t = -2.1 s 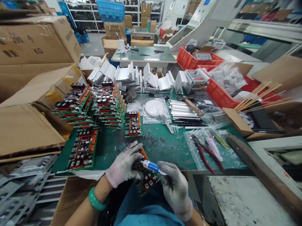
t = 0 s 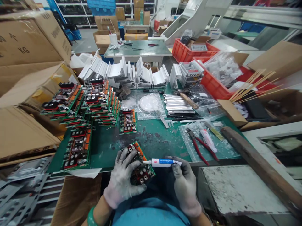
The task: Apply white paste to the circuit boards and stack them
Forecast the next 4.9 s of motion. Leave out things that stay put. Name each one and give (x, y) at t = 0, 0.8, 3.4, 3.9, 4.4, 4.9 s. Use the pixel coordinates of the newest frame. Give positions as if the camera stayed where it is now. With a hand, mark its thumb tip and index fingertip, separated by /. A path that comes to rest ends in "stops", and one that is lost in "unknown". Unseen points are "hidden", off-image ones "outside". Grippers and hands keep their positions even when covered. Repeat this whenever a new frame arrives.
blue and white paste tube: (163, 163) (165, 173) hidden (221, 149) stops
white paste tube with long nozzle: (208, 139) (208, 139) hidden hidden hidden (169, 146)
green circuit board with orange connectors: (140, 164) (136, 160) (110, 154) (101, 147) stops
green circuit board with orange connectors: (128, 121) (128, 121) (128, 121) (128, 121) (137, 148) (147, 162)
left hand: (144, 181)/(139, 163) (137, 177)/(135, 173) (103, 172)/(107, 168) (120, 151)/(124, 138) (137, 162)/(144, 157) (152, 182)/(146, 168)
right hand: (173, 163)/(171, 160) (176, 175)/(172, 172) unknown

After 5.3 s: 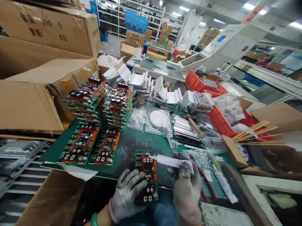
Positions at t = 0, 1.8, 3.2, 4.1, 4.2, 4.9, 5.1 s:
white paste tube with long nozzle: (172, 163) (169, 182) (167, 199) (161, 220) (160, 221) (183, 216) (185, 176)
left hand: (150, 201)/(147, 182) (149, 200)/(149, 182) (150, 200)/(149, 179) (149, 200)/(148, 178) (149, 199)/(149, 178) (150, 199)/(144, 189) (148, 196)/(142, 189)
right hand: (183, 161)/(177, 155) (173, 197)/(171, 187) (180, 201)/(172, 190) outside outside outside/(191, 207) (198, 182)/(194, 173)

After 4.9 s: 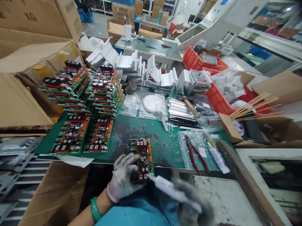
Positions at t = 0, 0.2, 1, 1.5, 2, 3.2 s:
white paste tube with long nozzle: (171, 189) (177, 155) (169, 146) (169, 149) (170, 153) (173, 164)
right hand: (185, 197)/(179, 181) (188, 159)/(185, 152) (180, 145)/(173, 143) (181, 147)/(175, 142) (181, 152)/(176, 147) (186, 163)/(179, 159)

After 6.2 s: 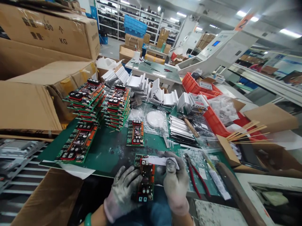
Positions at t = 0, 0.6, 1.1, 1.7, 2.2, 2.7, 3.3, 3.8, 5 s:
white paste tube with long nozzle: (160, 161) (168, 168) (153, 178) (141, 175) (252, 203) (234, 202) (188, 185) (151, 183) (162, 196)
green circuit board with orange connectors: (145, 178) (145, 178) (144, 177) (145, 174) (146, 177) (147, 175) (147, 175) (145, 166) (145, 175)
left hand: (147, 200)/(142, 178) (148, 200)/(143, 177) (145, 197)/(142, 176) (143, 192)/(142, 174) (147, 199)/(144, 175) (145, 195)/(144, 173) (144, 193)/(143, 173) (140, 187)/(143, 171) (146, 200)/(143, 176)
right hand: (169, 159)/(164, 154) (177, 169)/(172, 164) (153, 195)/(146, 188) (138, 192)/(132, 189) (289, 211)/(268, 203) (267, 210)/(244, 194) (206, 183)/(193, 176) (169, 172)/(157, 172) (171, 202)/(165, 193)

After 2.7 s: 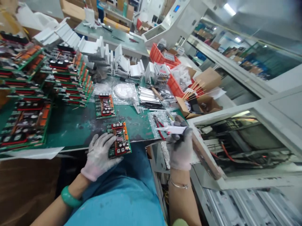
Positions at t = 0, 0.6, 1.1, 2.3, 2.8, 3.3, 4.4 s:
white paste tube with long nozzle: (176, 130) (150, 133) (120, 140) (129, 144) (131, 144) (134, 156) hidden
left hand: (121, 155)/(116, 138) (120, 153)/(115, 138) (116, 150)/(115, 138) (121, 157)/(116, 140) (122, 157)/(116, 141) (122, 158)/(116, 141) (121, 157)/(114, 144)
right hand: (189, 125)/(181, 123) (161, 126)/(154, 126) (135, 127)/(126, 132) (137, 145)/(132, 142) (137, 146)/(133, 142) (142, 168)/(138, 161) unknown

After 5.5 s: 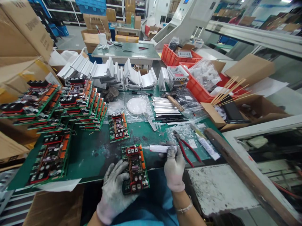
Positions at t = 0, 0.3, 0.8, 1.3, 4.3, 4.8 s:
white paste tube with long nozzle: (161, 149) (161, 151) (162, 154) (164, 161) hidden hidden
green circuit board with orange connectors: (135, 168) (136, 168) (135, 169) (135, 168) (112, 131) (111, 132)
green circuit board with orange connectors: (50, 158) (50, 158) (50, 158) (50, 158) (50, 158) (51, 165)
left hand: (136, 184)/(129, 178) (136, 185)/(129, 178) (136, 185)/(129, 178) (136, 185)/(129, 178) (113, 153)/(110, 133) (40, 195)/(42, 178)
right hand: (170, 146)/(165, 142) (170, 149)/(164, 146) (172, 152)/(167, 149) (174, 159)/(167, 156) unknown

